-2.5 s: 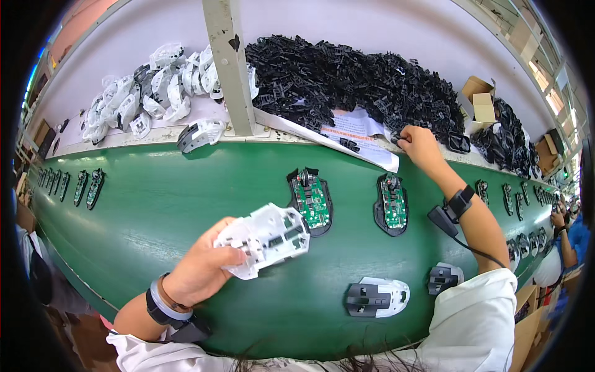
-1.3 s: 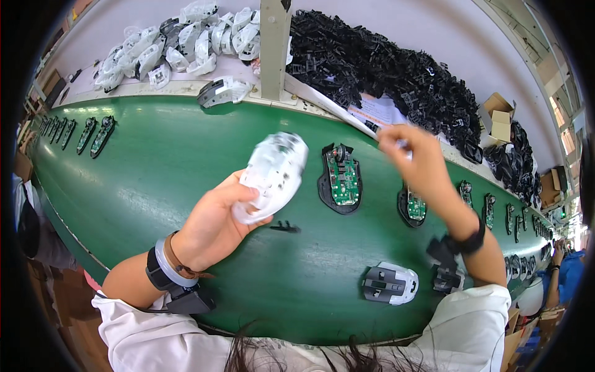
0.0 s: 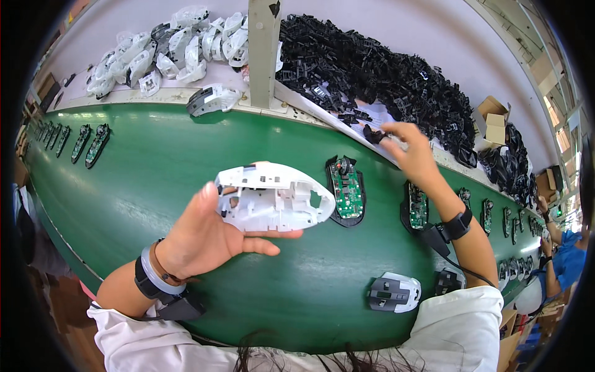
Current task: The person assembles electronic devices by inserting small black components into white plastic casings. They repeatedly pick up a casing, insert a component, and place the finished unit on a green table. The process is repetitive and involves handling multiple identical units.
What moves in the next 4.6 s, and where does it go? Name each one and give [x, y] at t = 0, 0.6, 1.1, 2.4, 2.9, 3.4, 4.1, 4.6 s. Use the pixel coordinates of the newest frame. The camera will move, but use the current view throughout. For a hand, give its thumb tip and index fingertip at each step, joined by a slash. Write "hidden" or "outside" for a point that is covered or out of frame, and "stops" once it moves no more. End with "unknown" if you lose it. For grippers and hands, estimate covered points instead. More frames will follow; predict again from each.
white and grey mouse casing: [274, 198] [279, 210] [279, 211] [258, 189] [262, 188] [253, 209] [266, 230] [281, 211]
black side-button piece: hidden hidden hidden [272, 198] [261, 193] [251, 192] hidden hidden
left hand: [221, 182]/[279, 178] [253, 214]/[272, 186] [263, 228]/[275, 193] [265, 212]/[233, 142] [260, 205]/[218, 129] [232, 181]/[267, 188] [247, 201]/[257, 192] [249, 190]/[271, 181]
right hand: [386, 143]/[385, 129] [369, 126]/[368, 119] [367, 114]/[359, 105] [279, 217]/[270, 164] [262, 220]/[267, 173] [358, 247]/[353, 214] [426, 149]/[427, 144] [429, 152]/[430, 145]

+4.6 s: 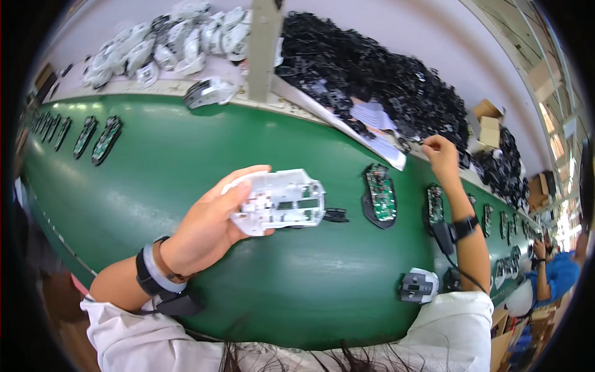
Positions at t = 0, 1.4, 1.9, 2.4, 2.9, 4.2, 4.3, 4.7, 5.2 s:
white and grey mouse casing: [276, 202] [248, 220] [283, 207] [289, 221] [380, 306] stops
white and grey mouse casing: [211, 93] [211, 93] [211, 93] [211, 93] [211, 93] [231, 148] [233, 150] [249, 174] [248, 208]
black side-button piece: hidden hidden hidden [268, 222] [365, 304] stops
small black plastic insert: hidden hidden hidden hidden hidden hidden hidden [408, 146] [404, 134]
left hand: [245, 180]/[267, 172] [269, 231]/[283, 206] [292, 261]/[263, 153] [302, 264]/[290, 209] [260, 176]/[268, 137] [200, 152]/[238, 138] [202, 153]/[239, 137] [226, 225]/[243, 152] [236, 198]/[245, 171]
right hand: [421, 150]/[422, 143] [279, 248]/[264, 233] [321, 198]/[312, 148] [332, 205]/[309, 177] [404, 247]/[402, 224] [373, 129]/[373, 124] [376, 127]/[374, 121] [419, 146]/[422, 143] [403, 147]/[399, 129]

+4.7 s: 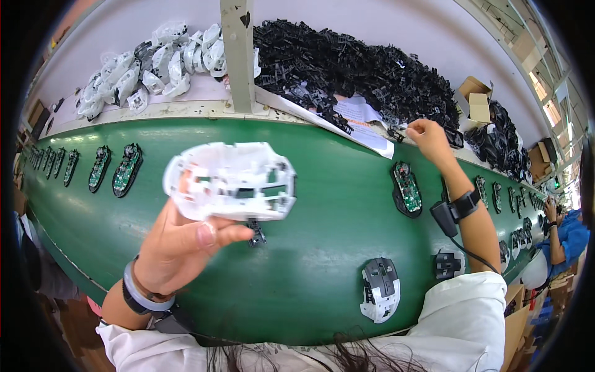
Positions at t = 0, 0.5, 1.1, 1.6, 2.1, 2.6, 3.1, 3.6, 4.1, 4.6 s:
white and grey mouse casing: [231, 181] [239, 212] [235, 209] [245, 222] [246, 222] [229, 208] [221, 186] [233, 196] [228, 192] [228, 186]
black side-button piece: [256, 232] [256, 232] [256, 232] [256, 232] [256, 232] [256, 232] [256, 232] [280, 197] [233, 175] [232, 182]
small black plastic insert: [397, 134] [387, 122] [245, 213] [248, 222] [246, 220] [234, 206] [223, 192] hidden hidden hidden
left hand: [212, 227]/[227, 162] [225, 204]/[234, 178] [218, 204]/[233, 177] [250, 234]/[248, 189] [240, 232]/[245, 189] [235, 214]/[238, 185] [183, 163]/[228, 162] [233, 207]/[241, 178] [235, 209]/[232, 166] [223, 206]/[221, 160]
right hand: [408, 132]/[411, 129] [387, 136]/[381, 118] [271, 224]/[256, 217] [271, 228]/[254, 214] [266, 224]/[250, 183] [248, 232]/[222, 216] [294, 237]/[297, 217] [265, 214]/[259, 192] [253, 188]/[239, 173] [258, 219]/[237, 192]

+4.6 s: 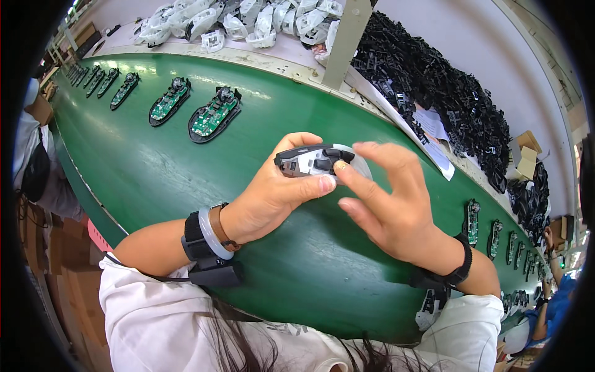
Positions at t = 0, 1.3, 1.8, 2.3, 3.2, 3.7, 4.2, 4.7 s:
white and grey mouse casing: [321, 162] [401, 249] [414, 264] stops
white mouse casing: [212, 41] [212, 41] [212, 41] [212, 41] [223, 55] [244, 49] hidden hidden
left hand: [326, 180]/[323, 136] outside [228, 20]/[218, 14] [262, 18]/[256, 11] [236, 68]/[228, 47] [247, 62]/[240, 42] [282, 65]/[293, 57] [284, 43]/[298, 28]
right hand: [350, 201]/[348, 171] [398, 281]/[414, 241] [386, 262]/[394, 230] [382, 260]/[389, 233] [379, 257]/[383, 230] [387, 260]/[392, 234] [366, 268]/[365, 243] [493, 151]/[496, 140]

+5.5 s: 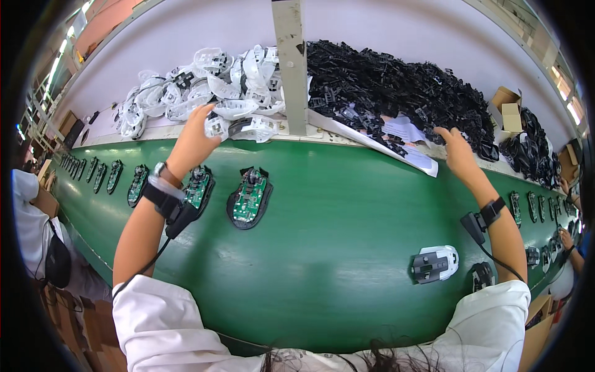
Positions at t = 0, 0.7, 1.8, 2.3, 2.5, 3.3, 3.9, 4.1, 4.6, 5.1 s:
white and grey mouse casing: [253, 128] [258, 129] [307, 234] [297, 231] [285, 234] [304, 232] [307, 229] [294, 229] [287, 230] [293, 219]
small black plastic insert: hidden [418, 193] [314, 233] [305, 227] hidden hidden hidden hidden hidden hidden
black side-button piece: hidden hidden hidden hidden hidden [401, 132] [340, 211] [328, 218] [323, 227] [319, 223]
left hand: [220, 134]/[221, 106] [256, 130]/[268, 117] [322, 274]/[313, 192] [302, 236]/[308, 197] [310, 244]/[315, 215] [314, 250]/[330, 218] [318, 253]/[312, 197] [324, 251]/[317, 203] [320, 249]/[315, 203] [313, 241]/[300, 181]
right hand: [451, 150]/[442, 137] [424, 192]/[422, 179] [340, 235]/[334, 222] [344, 259]/[325, 240] [319, 259]/[299, 244] [400, 141]/[399, 130] [366, 212]/[344, 202] [339, 234]/[321, 221] [332, 227]/[317, 216] [325, 241]/[318, 192]

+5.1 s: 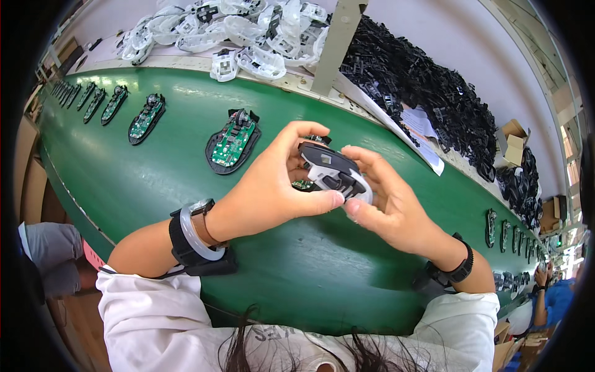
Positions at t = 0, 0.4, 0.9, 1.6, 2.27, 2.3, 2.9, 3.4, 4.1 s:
white and grey mouse casing: [335, 173] [367, 225] [417, 273] stops
white and grey mouse casing: [260, 63] [260, 63] [260, 63] [259, 65] [337, 192] [338, 194] [341, 214] [320, 191] [294, 200]
black side-button piece: [340, 185] [349, 245] [392, 271] [392, 271] hidden hidden hidden hidden hidden
small black plastic insert: hidden hidden [449, 144] [446, 164] [339, 193] [339, 195] [339, 214] [317, 189] [297, 193]
left hand: [337, 202]/[330, 137] [343, 253]/[356, 167] [351, 287]/[374, 266] [262, 77]/[264, 70] [305, 178]/[313, 168] [305, 177]/[313, 167] [305, 199]/[305, 188] [295, 220]/[322, 143] [292, 201]/[315, 170]
right hand: [347, 205]/[346, 154] [368, 255]/[380, 191] [453, 147]/[450, 138] [447, 169]/[451, 160] [356, 202]/[359, 184] [355, 204]/[358, 187] [371, 226]/[378, 181] [332, 198]/[331, 151] [317, 224]/[307, 202]

